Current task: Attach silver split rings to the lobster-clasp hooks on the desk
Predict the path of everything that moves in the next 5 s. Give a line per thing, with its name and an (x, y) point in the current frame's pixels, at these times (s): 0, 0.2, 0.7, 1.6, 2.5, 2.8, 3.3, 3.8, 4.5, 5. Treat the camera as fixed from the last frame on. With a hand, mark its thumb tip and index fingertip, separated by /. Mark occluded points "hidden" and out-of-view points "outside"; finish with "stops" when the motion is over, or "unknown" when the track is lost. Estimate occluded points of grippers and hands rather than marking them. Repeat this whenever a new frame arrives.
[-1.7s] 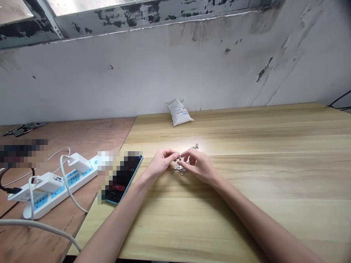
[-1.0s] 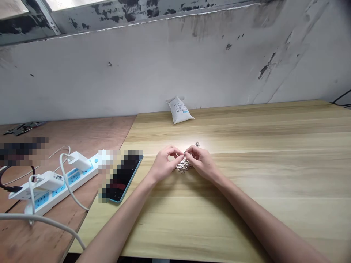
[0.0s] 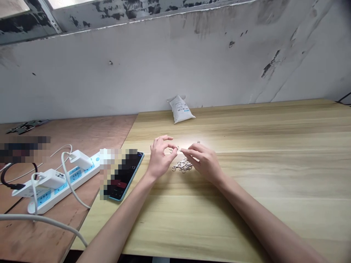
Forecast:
silver lobster-clasp hook: (179, 150) (182, 149) (187, 150) (199, 143) hidden hidden hidden hidden hidden hidden
silver split ring: (178, 148) (177, 146) (183, 154) hidden hidden hidden hidden hidden hidden hidden
silver lobster-clasp hook: hidden hidden hidden (179, 166) (181, 156) (181, 157) (183, 154) (180, 159) (179, 152) (194, 142)
left hand: (176, 149)/(177, 151) (177, 148)/(177, 150) (181, 155)/(181, 157) (177, 170)/(175, 169) (177, 160)/(179, 160) (180, 158)/(182, 156) (181, 152)/(183, 152) (180, 154)/(180, 155) (173, 151)/(174, 152) (175, 153)/(178, 150)
right hand: (186, 152)/(180, 152) (192, 149)/(186, 149) (191, 149)/(189, 152) (203, 142)/(200, 142) (185, 156)/(178, 151) (181, 156)/(179, 159) (185, 151)/(181, 155) (182, 157)/(178, 160) (182, 153)/(181, 157) (198, 145)/(196, 145)

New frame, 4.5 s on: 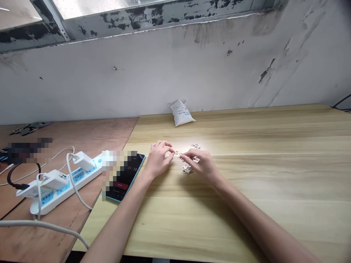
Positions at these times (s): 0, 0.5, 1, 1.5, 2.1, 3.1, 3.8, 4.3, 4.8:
silver lobster-clasp hook: (180, 154) (195, 145) hidden hidden hidden hidden hidden hidden hidden
left hand: (174, 153)/(175, 155) (175, 155)/(178, 152) (178, 154)/(180, 156) (180, 155)/(181, 159) (182, 155)/(184, 156) (179, 152)/(181, 152) (181, 153)/(182, 154) (180, 156)/(182, 158) (177, 157)/(179, 158)
right hand: (183, 155)/(182, 159) (198, 148)/(196, 148) (193, 151)/(191, 152) (189, 154)/(187, 155) (185, 159)/(182, 157) (190, 155)/(191, 159) (186, 158)/(183, 156) (188, 156)/(186, 159) (183, 161)/(178, 164)

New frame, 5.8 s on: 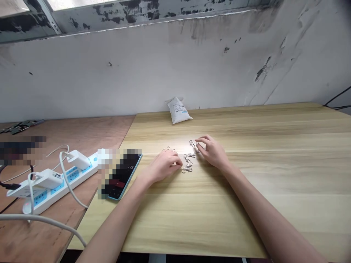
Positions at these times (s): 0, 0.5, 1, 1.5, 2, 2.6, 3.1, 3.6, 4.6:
silver lobster-clasp hook: (184, 169) (182, 157) (181, 155) (179, 154) (183, 156) (198, 143) hidden hidden hidden
silver lobster-clasp hook: hidden hidden hidden hidden hidden (186, 171) (187, 170) (179, 169) (180, 161)
left hand: (181, 165)/(182, 168) (183, 155)/(183, 156) (181, 155)/(182, 156) (177, 153)/(178, 155) (178, 155)/(179, 158) (170, 154)/(171, 156) (185, 170)/(185, 172) (180, 161)/(186, 162) (178, 159)/(180, 159)
right hand: (198, 145)/(194, 143) (183, 158)/(181, 163) (183, 156)/(182, 160) (180, 157)/(182, 160) (185, 156)/(186, 157) (199, 142)/(197, 143) (196, 145)/(193, 146) (187, 154)/(185, 157) (182, 158)/(183, 163)

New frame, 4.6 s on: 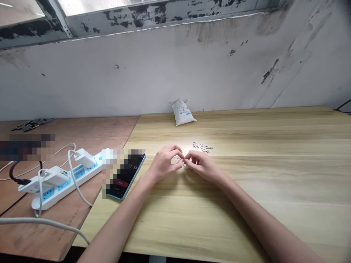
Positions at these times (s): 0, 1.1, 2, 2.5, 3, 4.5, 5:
silver lobster-clasp hook: (184, 162) (183, 159) (184, 157) (183, 155) (181, 153) hidden hidden
left hand: (182, 160)/(184, 160) (182, 155)/(182, 156) (183, 157)/(179, 148) (180, 154)/(184, 146) (177, 154)/(182, 143) (176, 153)/(172, 157) (177, 153)/(173, 158)
right hand: (185, 160)/(186, 165) (185, 160)/(186, 166) (187, 157)/(185, 161) (186, 156)/(183, 148) (195, 147)/(195, 141) (188, 161)/(191, 161) (189, 157)/(191, 160)

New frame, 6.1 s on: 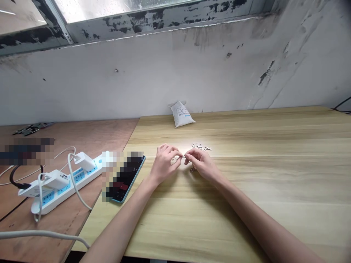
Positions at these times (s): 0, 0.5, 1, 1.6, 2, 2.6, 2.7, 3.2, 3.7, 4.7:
silver lobster-clasp hook: (184, 156) (183, 157) (184, 157) (184, 155) (195, 146) hidden hidden hidden hidden hidden
silver lobster-clasp hook: hidden hidden hidden (192, 170) (192, 170) (193, 169) (191, 168) (188, 167) (185, 164) (184, 163)
left hand: (181, 157)/(183, 158) (182, 156)/(183, 157) (182, 158)/(185, 158) (180, 157)/(181, 159) (173, 157)/(174, 159) (193, 171)/(193, 170) (191, 169)/(191, 170) (188, 168)/(188, 170) (184, 163)/(186, 166) (183, 164)/(188, 156)
right hand: (185, 154)/(184, 158) (183, 159)/(183, 163) (183, 159)/(184, 162) (189, 155)/(185, 158) (197, 150)/(193, 150) (200, 151)/(196, 151) (198, 151)/(195, 152) (189, 169)/(187, 169) (186, 163)/(186, 166) (185, 163)/(185, 166)

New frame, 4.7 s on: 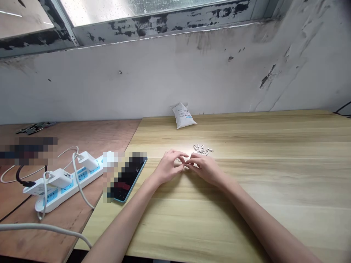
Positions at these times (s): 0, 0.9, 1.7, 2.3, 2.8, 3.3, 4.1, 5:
silver lobster-clasp hook: (185, 164) (185, 161) (185, 156) (185, 157) hidden hidden hidden hidden
silver lobster-clasp hook: hidden hidden hidden hidden (194, 161) (188, 159) (186, 158) (184, 156)
left hand: (184, 165)/(189, 158) (183, 160)/(188, 154) (182, 155)/(185, 149) (179, 158)/(184, 150) (178, 159)/(181, 159) (184, 162)/(185, 163) (185, 159)/(186, 152) (182, 156)/(182, 147)
right hand: (187, 164)/(186, 167) (187, 162)/(187, 167) (186, 160)/(188, 166) (191, 157)/(188, 159) (197, 158)/(197, 157) (191, 161)/(191, 164) (189, 160)/(188, 163) (191, 155)/(187, 158)

